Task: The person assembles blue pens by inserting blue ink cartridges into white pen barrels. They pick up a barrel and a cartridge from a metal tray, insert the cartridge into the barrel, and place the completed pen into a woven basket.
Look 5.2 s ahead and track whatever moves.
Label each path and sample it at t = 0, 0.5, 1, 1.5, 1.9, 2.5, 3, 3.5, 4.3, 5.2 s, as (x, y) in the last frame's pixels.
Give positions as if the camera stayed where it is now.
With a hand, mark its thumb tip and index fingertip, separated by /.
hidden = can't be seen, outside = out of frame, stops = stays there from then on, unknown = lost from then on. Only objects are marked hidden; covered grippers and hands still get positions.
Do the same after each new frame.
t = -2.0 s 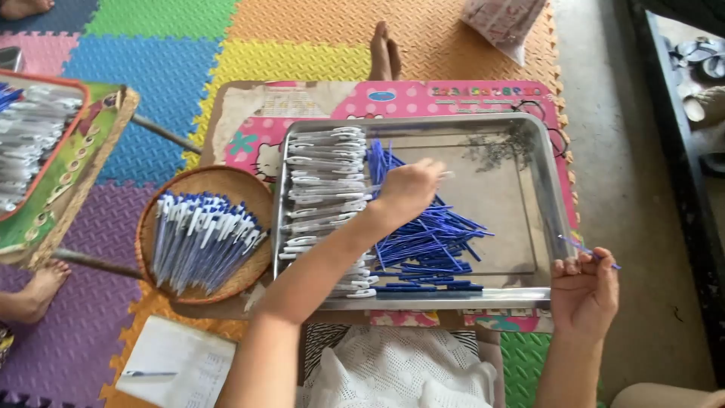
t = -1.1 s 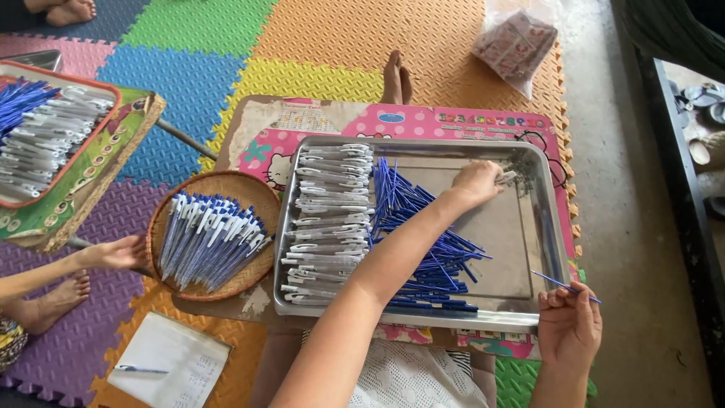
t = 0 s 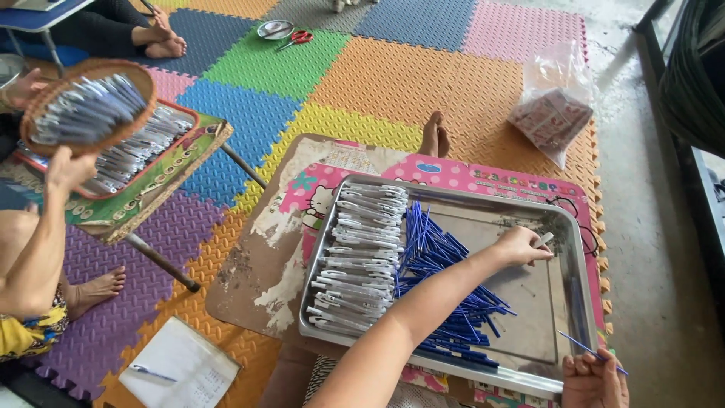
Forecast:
white pen barrel: (542, 240) (473, 253) (341, 257) (372, 294) (403, 299) (397, 291) (403, 328) (393, 323) (368, 315) (423, 283)
blue ink cartridge: (594, 354) (575, 332) (434, 299) (445, 302) (451, 304) (463, 305) (429, 308) hidden hidden hidden
blue pen plunger: hidden hidden hidden hidden hidden hidden hidden hidden (487, 319) (455, 306)
small metal spring: hidden (496, 264) (374, 269) (405, 294) hidden hidden hidden hidden hidden hidden
left hand: (554, 257)/(549, 256) (486, 274)/(496, 262) (363, 265)/(370, 259) (401, 302)/(397, 291) (421, 315)/(421, 292) (397, 298)/(408, 273) (397, 338)/(418, 319) (387, 328)/(407, 318) (370, 324)/(379, 308) (441, 304)/(441, 278)
right hand: (612, 360)/(599, 352) (596, 337)/(582, 330) (451, 315)/(437, 300) (455, 311)/(438, 301) (455, 304)/(445, 299) (459, 306)/(444, 300) (427, 318)/(451, 272) (417, 332)/(419, 300) (482, 323)/(481, 314) (459, 318)/(455, 304)

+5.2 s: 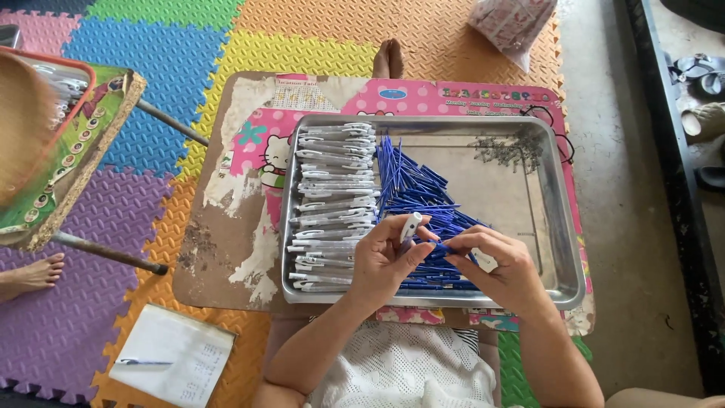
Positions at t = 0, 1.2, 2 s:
white pen barrel: (409, 230) (426, 259) (423, 245)
blue pen plunger: (446, 247) (456, 243) (442, 228)
left hand: (432, 249)/(428, 221) (434, 270)/(443, 239) (430, 255)/(441, 232)
right hand: (451, 259)/(446, 246) (472, 237)/(457, 230) (447, 216)/(428, 218)

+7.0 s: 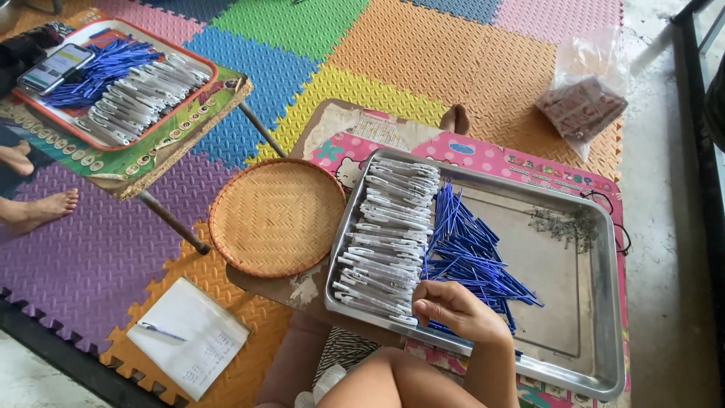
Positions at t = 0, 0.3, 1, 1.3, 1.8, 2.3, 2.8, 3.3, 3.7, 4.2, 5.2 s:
white pen barrel: hidden hidden (483, 326) (482, 346) (482, 338) (334, 237) (302, 231) (303, 236) (302, 243) stops
right hand: (418, 304)/(418, 319) (482, 276)/(468, 277) (464, 332)/(463, 305) (521, 345)/(483, 330) (466, 334)/(458, 328) (513, 338)/(516, 302) (526, 351)/(532, 314) (605, 328)/(621, 318) (612, 336)/(631, 320) (513, 319)/(522, 323) (610, 365)/(609, 362)

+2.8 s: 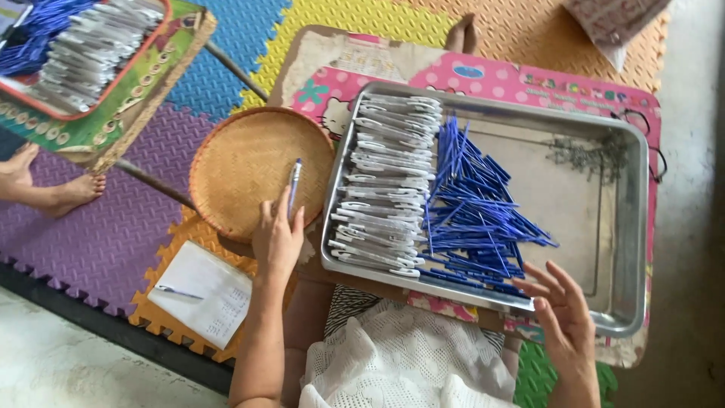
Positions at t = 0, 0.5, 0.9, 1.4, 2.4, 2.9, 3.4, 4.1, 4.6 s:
metal tray: (489, 204) (484, 203) (490, 208) (499, 218) stops
blue ink cartridge: hidden hidden hidden hidden (620, 293) (625, 300) (620, 297) (641, 304) (657, 271)
small metal spring: hidden hidden hidden hidden hidden hidden hidden (627, 182) (564, 242)
left hand: (301, 209)/(287, 187) (302, 208)/(285, 187) (375, 212)/(373, 191) (444, 273)/(454, 267) (587, 171)/(583, 169) (592, 167)/(597, 157) (595, 167)/(597, 166) (628, 186)/(627, 183) (549, 253)/(557, 234)
right hand: (540, 304)/(548, 264) (630, 267)/(650, 255) (637, 276)/(661, 258) (526, 266)/(537, 268) (633, 308)/(632, 304) (631, 311)/(629, 305) (629, 309)/(626, 303) (642, 314)/(646, 310) (675, 281)/(670, 261)

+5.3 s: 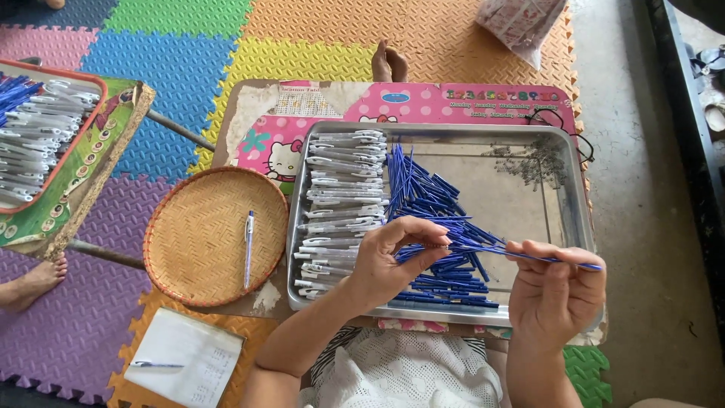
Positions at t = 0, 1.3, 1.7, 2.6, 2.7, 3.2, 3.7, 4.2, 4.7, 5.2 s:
blue ink cartridge: (537, 258) (461, 269) (482, 269) (476, 244) (473, 244) (439, 266) hidden hidden hidden hidden
white pen barrel: hidden hidden (345, 190) (377, 228) (379, 231) (382, 296) stops
left hand: (443, 254)/(443, 234) (435, 282)/(441, 248) (341, 197)/(353, 196) (352, 226)/(379, 217) (352, 227)/(380, 221) (375, 310)/(390, 287) (382, 308)/(392, 284) stops
right hand: (562, 266)/(560, 253) (481, 271)/(469, 263) (495, 270)/(485, 265) (482, 250)/(471, 240) (478, 250)/(467, 240) (433, 270)/(423, 259) (397, 290)/(386, 270) (532, 310)/(528, 296) (505, 283)/(502, 270) (483, 278)/(475, 252)

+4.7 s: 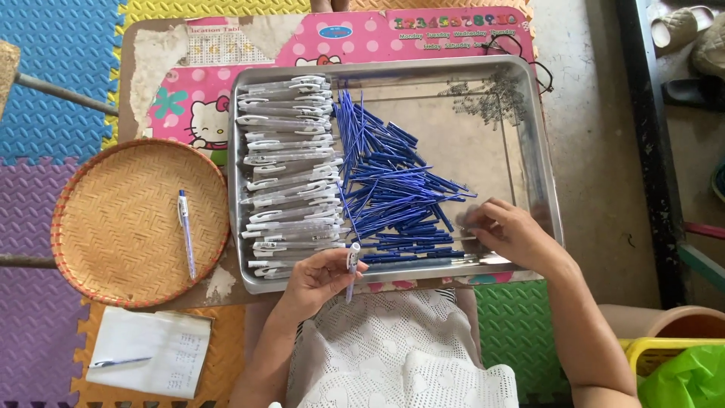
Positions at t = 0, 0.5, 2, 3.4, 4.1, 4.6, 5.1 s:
white pen barrel: (352, 269) (351, 270) (376, 271) (376, 248) (397, 261) (163, 213) (175, 218)
blue pen plunger: hidden (446, 217) (403, 239) hidden hidden hidden hidden
left hand: (354, 280)/(357, 252) (352, 281)/(355, 252) (377, 289)/(381, 260) (369, 264)/(367, 247) (383, 288)/(384, 261) (176, 232)/(164, 228) (188, 233)/(166, 225)
right hand: (473, 233)/(470, 220) (451, 230)/(441, 204) (411, 237)/(391, 238) (392, 243)/(369, 227) (393, 265)/(387, 244) (457, 223)/(460, 197) (448, 225)/(446, 203)

